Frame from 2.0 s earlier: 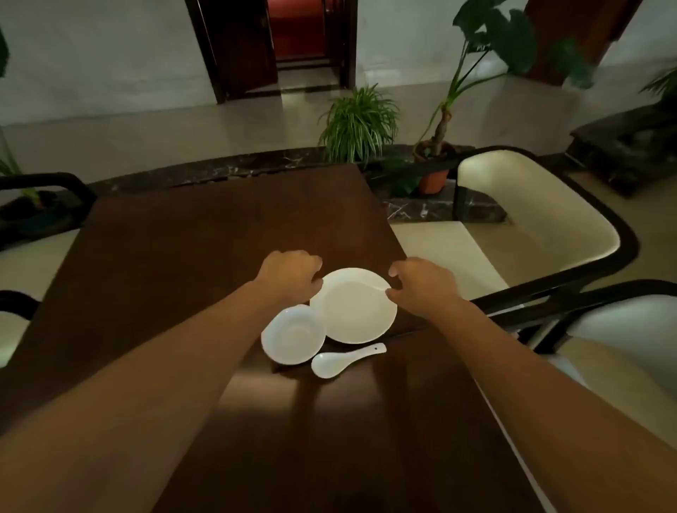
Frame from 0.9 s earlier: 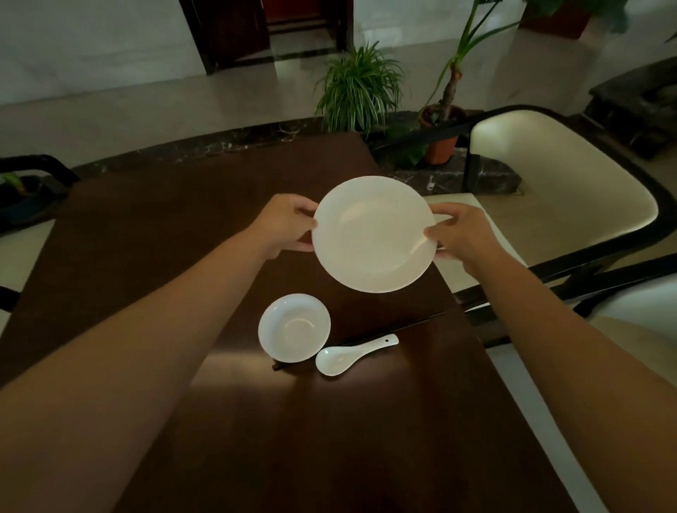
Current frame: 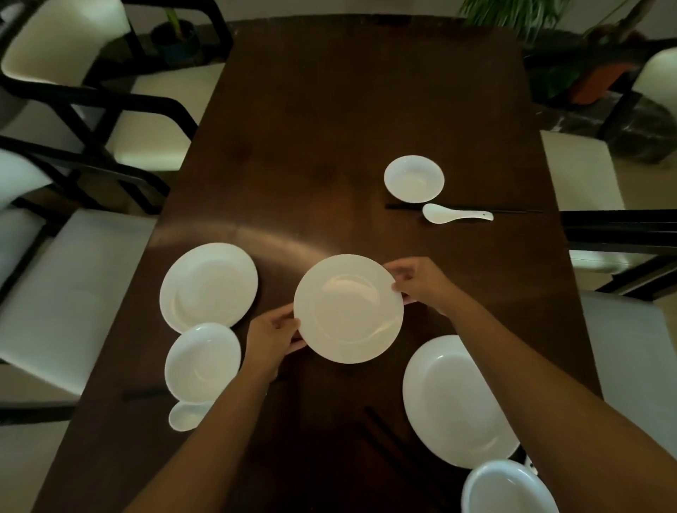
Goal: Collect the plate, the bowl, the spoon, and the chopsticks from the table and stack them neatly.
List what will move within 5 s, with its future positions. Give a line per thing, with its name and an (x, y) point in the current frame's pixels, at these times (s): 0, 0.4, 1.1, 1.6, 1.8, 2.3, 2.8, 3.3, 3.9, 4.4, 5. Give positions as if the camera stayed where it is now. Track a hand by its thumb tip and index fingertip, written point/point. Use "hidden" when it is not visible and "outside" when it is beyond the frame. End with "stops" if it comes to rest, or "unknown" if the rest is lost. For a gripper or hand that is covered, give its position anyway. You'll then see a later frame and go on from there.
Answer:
white round plate: (348, 308) (341, 320) (342, 320) (342, 320) (342, 320) hidden hidden hidden hidden hidden hidden
white round plate: (457, 402) (457, 402) (457, 402) (451, 393) (443, 380) (347, 327) (334, 316) (319, 315) (243, 297) (243, 297) hidden
white round plate: (208, 287) (208, 287) (208, 287) (208, 287) (208, 287) (208, 287) (208, 287) (208, 287) (200, 285) (229, 240) (333, 314)
left hand: (300, 318)/(302, 302) (295, 334)/(295, 317) (400, 444)/(428, 408) (408, 453)/(426, 434) (399, 438)/(415, 418) (324, 371)/(321, 360) (308, 373)/(315, 350) (303, 362)/(312, 336) (160, 298)/(157, 292) (193, 248)/(193, 234) (286, 308)/(297, 303)
right hand: (392, 289)/(381, 270) (384, 298)/(371, 280) (498, 369)/(489, 334) (495, 358)/(479, 337) (483, 345)/(470, 325) (381, 287)/(362, 271) (367, 279)/(355, 262) (350, 291)/(348, 275) (251, 272)/(256, 263) (288, 237)/(287, 225) (378, 316)/(388, 302)

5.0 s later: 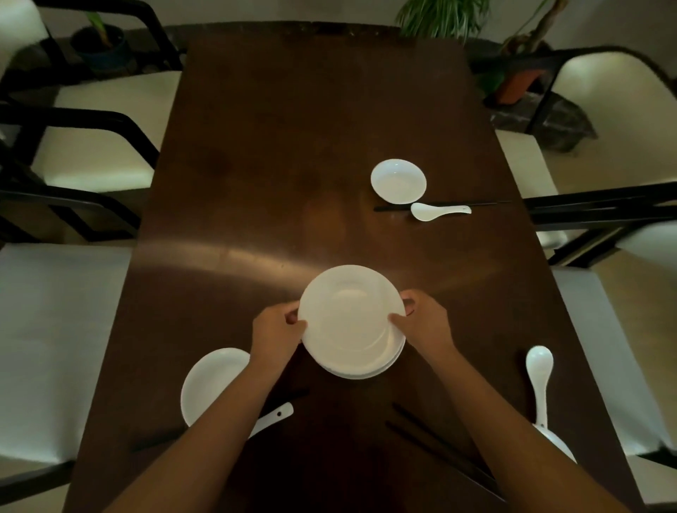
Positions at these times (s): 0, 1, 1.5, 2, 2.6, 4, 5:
small white bowl: (215, 384) (215, 384) (225, 387) (333, 337) (363, 323) (379, 338) hidden
small white bowl: (559, 442) (559, 442) (559, 442) (559, 442) (559, 442) (528, 454) (360, 319)
left hand: (300, 322)/(310, 315) (203, 372)/(199, 328) (216, 429)/(205, 372) (315, 370)/(318, 317) (343, 353)/(343, 306) (503, 487)/(499, 458) (338, 350)/(338, 328)
right hand: (390, 315)/(395, 300) (263, 377)/(256, 340) (254, 386)/(253, 353) (360, 348)/(360, 318) (382, 334)/(381, 314) (575, 468)/(561, 442) (393, 323)/(387, 304)

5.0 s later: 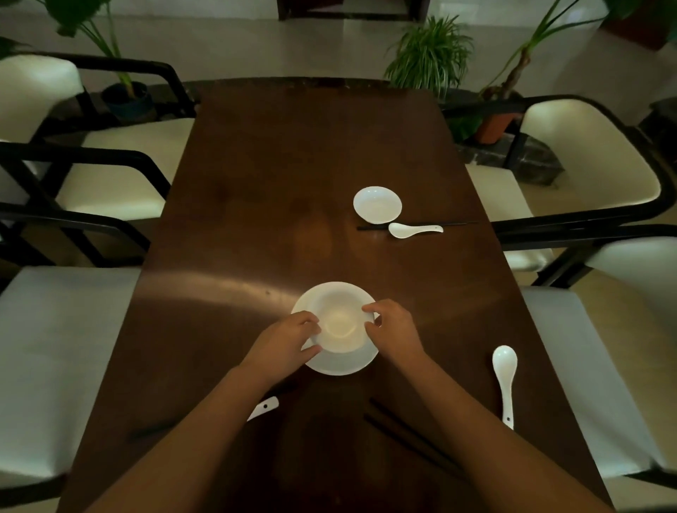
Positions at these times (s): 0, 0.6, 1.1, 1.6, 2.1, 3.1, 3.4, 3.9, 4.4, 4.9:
small white bowl: (378, 204) (378, 204) (378, 204) (376, 207) (367, 195) (341, 320) stops
white ceramic soup spoon: (262, 408) (262, 408) (262, 408) (262, 408) (262, 408) (262, 408) (262, 408) (233, 425) (257, 390) (385, 368)
left hand: (319, 344)/(320, 326) (315, 349)/(321, 324) (343, 223)/(343, 219) (355, 208)/(349, 208) (339, 200)/(338, 195) (308, 323)/(307, 317) (286, 334)/(287, 329) (202, 448)/(189, 430) (232, 397)/(225, 377) (387, 365)/(395, 353)
right hand: (368, 321)/(364, 306) (366, 328)/(366, 310) (399, 228)/(399, 216) (403, 208)/(404, 203) (393, 201)/(391, 192) (374, 319)/(373, 309) (361, 328)/(365, 316) (258, 417)/(248, 408) (272, 412)/(272, 396) (491, 390)/(493, 383)

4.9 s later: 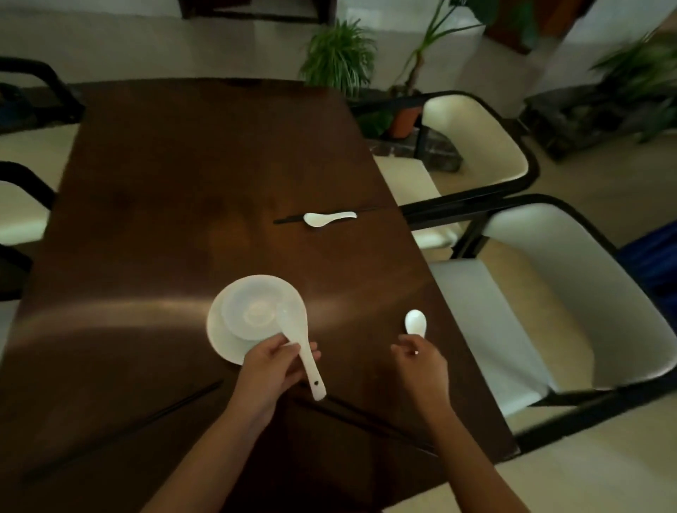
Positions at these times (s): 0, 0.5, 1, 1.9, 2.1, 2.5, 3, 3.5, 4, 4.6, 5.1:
white ceramic soup spoon: (301, 347) (338, 338) (343, 303) (330, 312) (314, 306) (278, 283) (271, 284) (267, 293) (274, 312) (276, 341) hidden
white ceramic soup spoon: (416, 330) (415, 343) (368, 318) (333, 308) (317, 301) (280, 278) (273, 280) (268, 290) (275, 309) (277, 330) hidden
white ceramic soup spoon: (328, 218) (328, 218) (328, 218) (328, 218) (328, 218) (328, 218) (326, 218) (325, 228) (285, 248) (286, 303) (258, 299)
left hand: (299, 342)/(307, 330) (342, 337)/(341, 326) (362, 307)/(362, 304) (336, 316)/(339, 310) (319, 307)/(320, 302) (283, 285)/(288, 280) (274, 284)/(279, 278) (271, 293)/(274, 289) (273, 305)/(282, 303) (276, 307)/(291, 300) (233, 327)/(236, 319)
right hand: (399, 348)/(402, 342) (417, 352)/(425, 361) (374, 324)/(373, 324) (334, 270)/(331, 268) (336, 234)/(330, 229) (321, 219)/(310, 206) (323, 229)/(321, 227) (328, 234)/(332, 240) (302, 231)/(294, 232) (264, 272)/(264, 268) (270, 274)/(260, 271)

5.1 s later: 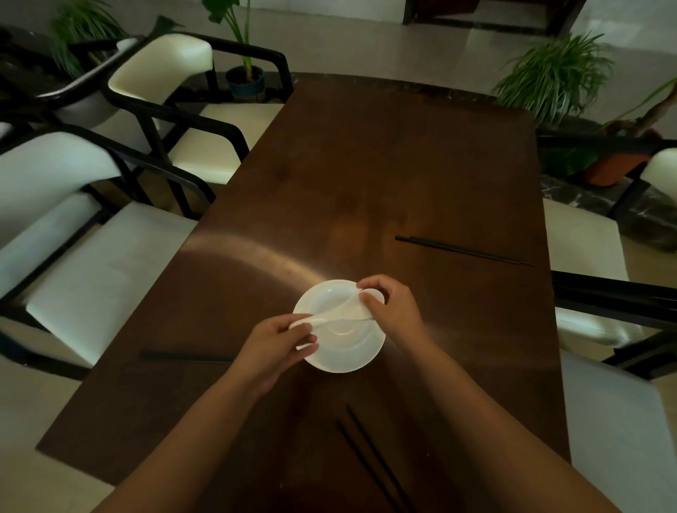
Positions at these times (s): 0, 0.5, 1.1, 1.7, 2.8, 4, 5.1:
white ceramic soup spoon: (342, 311) (323, 312) (316, 316) stops
pair of black chopsticks: (206, 358) (206, 358) (206, 358) (216, 357) (237, 324) (301, 315) (333, 292)
pair of black chopsticks: (376, 462) (376, 462) (376, 462) (383, 484) (354, 404) (279, 333) (338, 288)
left hand: (309, 326)/(316, 320) (293, 313)/(301, 308) (296, 309)/(300, 304) (230, 367)/(238, 348) (224, 310)/(236, 306) (262, 260)/(258, 265) (330, 248)/(343, 246)
right hand: (364, 292)/(356, 286) (359, 308)/(344, 298) (343, 329)/(344, 306) (367, 486)/(383, 454) (354, 402)/(349, 386) (346, 347)/(334, 327) (470, 292)/(472, 279)

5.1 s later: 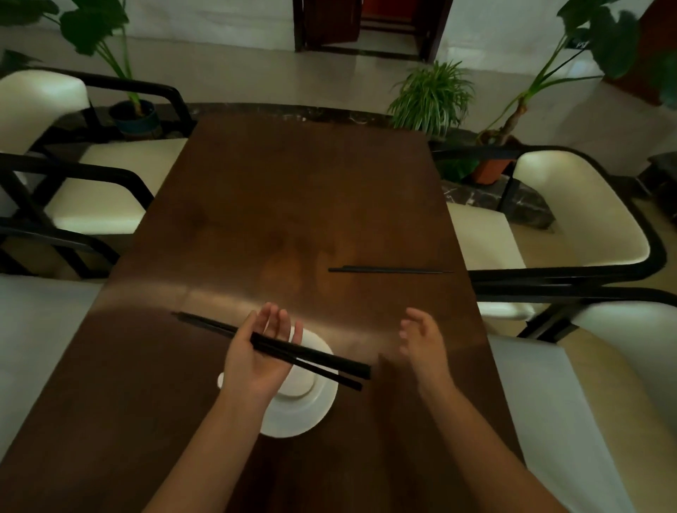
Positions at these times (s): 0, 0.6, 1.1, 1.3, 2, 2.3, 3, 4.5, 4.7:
pair of black chopsticks: (275, 346) (310, 318) (310, 351) (314, 370) (266, 356) (247, 364) (278, 448) (321, 431) (310, 419)
pair of black chopsticks: (278, 351) (309, 325) (308, 358) (313, 376) (271, 356) (254, 362) (291, 430) (325, 424) (313, 415)
pair of black chopsticks: (389, 271) (390, 276) (388, 301) (398, 252) (322, 354) (294, 365) (298, 422) (329, 421) (316, 414)
left hand: (262, 307)/(276, 303) (268, 295)/(299, 287) (280, 314)/(311, 314) (291, 325)/(324, 329) (260, 314)/(266, 321) (239, 313)/(245, 324) (330, 384)/(324, 400) (273, 463)/(292, 467) (263, 463)/(282, 460)
right hand: (408, 318)/(407, 303) (395, 277)/(391, 274) (388, 307)/(385, 301) (379, 266)/(379, 261) (428, 346)/(429, 331) (412, 371)/(412, 358) (303, 320)/(297, 322) (361, 356)/(358, 363) (341, 355)/(344, 359)

